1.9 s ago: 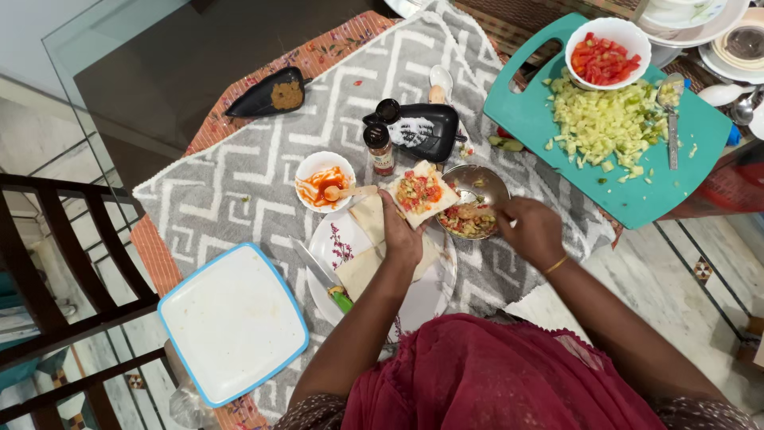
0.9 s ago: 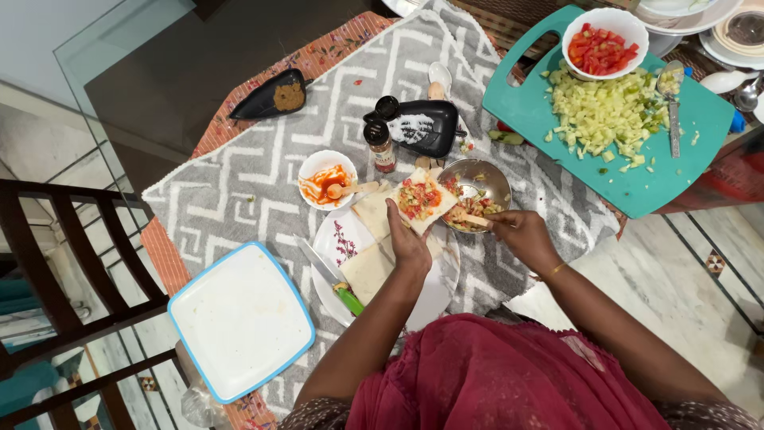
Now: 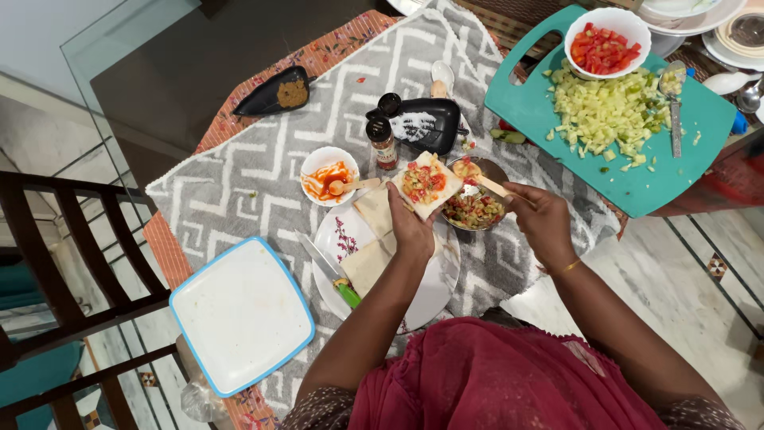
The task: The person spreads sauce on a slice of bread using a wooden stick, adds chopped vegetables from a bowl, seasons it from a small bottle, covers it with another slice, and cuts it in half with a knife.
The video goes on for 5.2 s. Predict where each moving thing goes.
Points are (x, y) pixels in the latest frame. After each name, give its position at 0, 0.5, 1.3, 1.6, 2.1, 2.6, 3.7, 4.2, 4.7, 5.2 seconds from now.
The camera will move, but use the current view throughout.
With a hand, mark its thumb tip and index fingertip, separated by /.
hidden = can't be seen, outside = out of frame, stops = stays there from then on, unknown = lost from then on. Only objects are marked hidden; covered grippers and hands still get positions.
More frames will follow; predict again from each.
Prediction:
bread slice with sauce and vegetables: (426, 185) (448, 184) (457, 187) (455, 186) (452, 185) (443, 185) (422, 181) (445, 183) (452, 186) (454, 184)
wooden spoon: (487, 183) (491, 184) (502, 199) (499, 192) (495, 184) (512, 199) (489, 204) (482, 179) (484, 176) (475, 187)
left hand: (387, 187)/(406, 175) (404, 180)/(436, 169) (418, 181)/(443, 172) (415, 181)/(444, 174) (413, 181)/(437, 173) (405, 183)/(427, 172) (382, 183)/(405, 169) (404, 184)/(427, 170) (411, 181)/(438, 171) (416, 179)/(442, 171)
right hand: (509, 200)/(505, 186) (515, 201)/(508, 186) (530, 197)/(520, 192) (524, 190)/(517, 185) (531, 183)/(519, 175) (530, 201)/(530, 204) (512, 213)/(505, 205) (497, 189)/(496, 173) (507, 190)/(502, 184) (495, 193)/(489, 188)

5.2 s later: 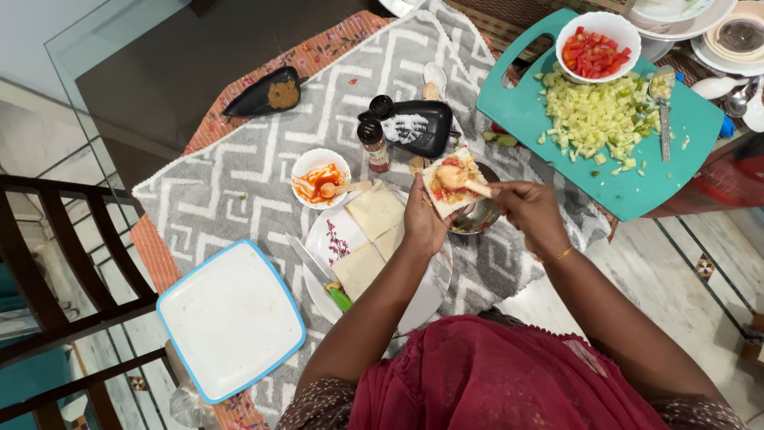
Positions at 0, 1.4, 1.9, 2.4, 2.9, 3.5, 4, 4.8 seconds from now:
bread slice with sauce and vegetables: (454, 183) (455, 181) (452, 179) (444, 180) (431, 191) (391, 210) (342, 221) (343, 215)
wooden spoon: (475, 186) (481, 189) (505, 182) (517, 174) (493, 201) (472, 206) (454, 210) (454, 210)
left hand: (416, 177)/(442, 170) (414, 178)/(442, 167) (411, 174)/(442, 165) (399, 178)/(429, 167) (381, 184)/(417, 174) (352, 207)/(383, 192) (305, 227)/(326, 207) (306, 216)/(330, 197)
right hand: (496, 192)/(489, 187) (507, 192)/(500, 187) (531, 183)/(526, 178) (542, 173)/(540, 169) (505, 193)/(508, 179) (430, 204)/(423, 199) (368, 171)/(383, 137) (349, 169)/(338, 168)

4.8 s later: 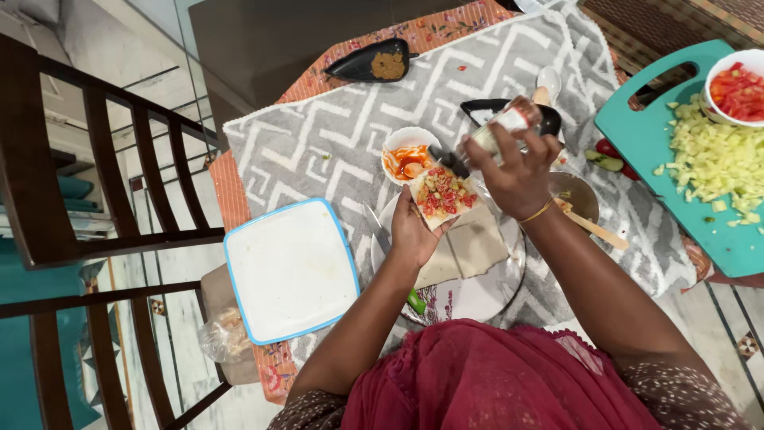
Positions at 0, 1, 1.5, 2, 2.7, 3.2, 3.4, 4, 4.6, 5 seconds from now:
bread slice with sauce and vegetables: (442, 196) (444, 197) (423, 196) (396, 198) (398, 208) (396, 207) (400, 208) (404, 210) stops
small seasoning bottle with black cap: (495, 134) (487, 130) (473, 139) stops
left hand: (406, 187)/(432, 175) (405, 190)/(429, 179) (387, 191)/(412, 179) (360, 197)/(387, 183) (362, 206)/(387, 192) (362, 207)/(387, 193) (364, 207)/(390, 193) stops
right hand: (478, 151)/(471, 146) (470, 145)/(483, 124) (485, 172)/(495, 149) (465, 205)/(480, 197) (458, 208)/(473, 199) (469, 207)/(473, 181) (476, 215)/(475, 185) (472, 244)/(485, 211) (477, 225)/(485, 215) (442, 251)/(440, 223)

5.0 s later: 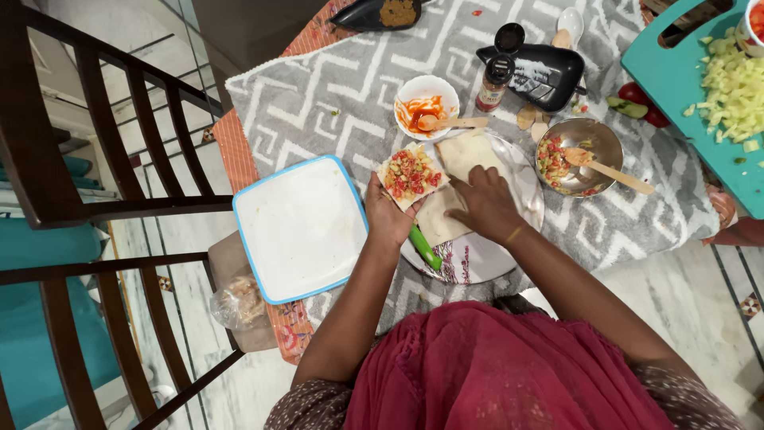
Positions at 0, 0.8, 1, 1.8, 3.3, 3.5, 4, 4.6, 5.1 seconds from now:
bread slice with sauce and vegetables: (411, 176) (427, 188) stops
plain white bread slice: (442, 217) (458, 183) (460, 179) (448, 178) (433, 184) (434, 183) (430, 185) stops
knife with green handle: (417, 236) (417, 236) (417, 236) (417, 236) (417, 236) (417, 236) (417, 236) (417, 236) (396, 257)
left hand: (374, 173)/(401, 160) (411, 172)/(441, 164) (413, 169)/(443, 161) (408, 167)/(440, 161) (409, 212)/(404, 191) (404, 210)/(398, 191) (402, 203)/(399, 187) (388, 200)/(395, 179) (341, 204)/(352, 175)
right hand: (452, 213)/(451, 183) (472, 167)/(469, 158) (475, 160)/(471, 155) (459, 156)/(464, 147) (452, 177)/(457, 166) (474, 168)/(473, 158) (459, 205)/(452, 182) (440, 219)/(439, 205) (444, 262)/(427, 233)

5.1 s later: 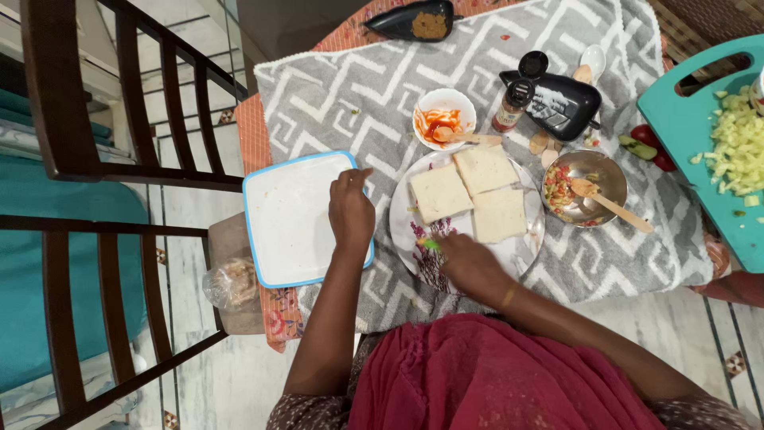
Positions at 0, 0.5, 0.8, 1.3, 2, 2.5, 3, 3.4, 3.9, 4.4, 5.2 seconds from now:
knife with green handle: (429, 244) (488, 184) (495, 174) (490, 164) (486, 208) (466, 213) stops
left hand: (354, 198)/(369, 171) (415, 198)/(427, 171) (409, 205)/(422, 181) (418, 216)/(416, 194) (455, 225)/(447, 198) (445, 226)/(437, 207) (446, 225)/(442, 207) (451, 225)/(448, 199) (446, 236)/(460, 201) stops
right hand: (447, 269)/(434, 238) (476, 225)/(474, 212) (477, 210)/(477, 206) (481, 201)/(482, 195) (486, 244)/(482, 212) (477, 249)/(464, 220) (481, 249)/(465, 219) (479, 250)/(463, 217) (481, 252)/(463, 218) (482, 256)/(462, 223) (484, 260)/(466, 225)

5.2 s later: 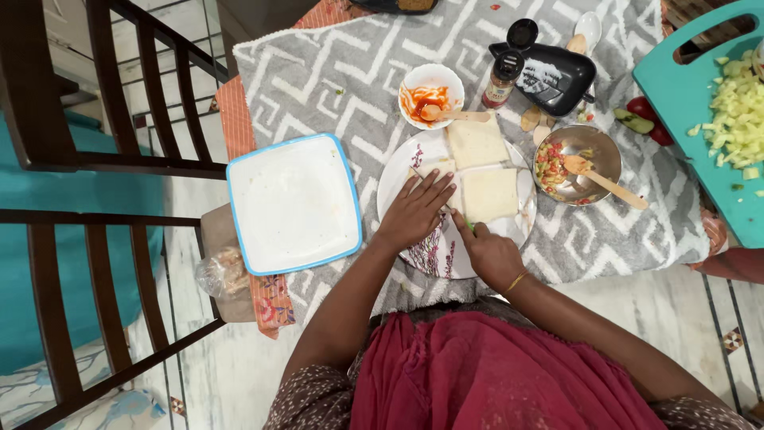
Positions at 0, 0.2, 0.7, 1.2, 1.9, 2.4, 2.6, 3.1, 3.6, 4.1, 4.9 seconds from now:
plain white bread slice: (438, 172) (438, 172) (438, 172) (438, 172) (438, 172) (438, 172) (438, 172) (441, 177) (434, 186) (435, 190) (439, 183)
knife with green handle: (450, 208) (455, 213) (471, 225) (480, 231) (506, 267) (566, 286) (546, 236) (504, 186) stops
left hand: (440, 217)/(452, 186) (441, 217)/(454, 186) (440, 215)/(456, 186) (443, 213)/(458, 186) (446, 216)/(462, 189) (448, 217)/(464, 185) (438, 197)/(432, 173) (434, 189)/(411, 172) (433, 194)/(415, 183) (432, 198)/(414, 181) (420, 192)/(416, 174)
right hand: (477, 245)/(458, 209) (483, 250)/(463, 214) (490, 257)/(469, 221) (496, 265)/(476, 227) (519, 296)/(499, 252) (562, 259)/(548, 226) (537, 232)/(527, 202) (485, 198)/(477, 175) (453, 182)/(428, 155) (452, 189)/(433, 166) (462, 171)/(453, 146)

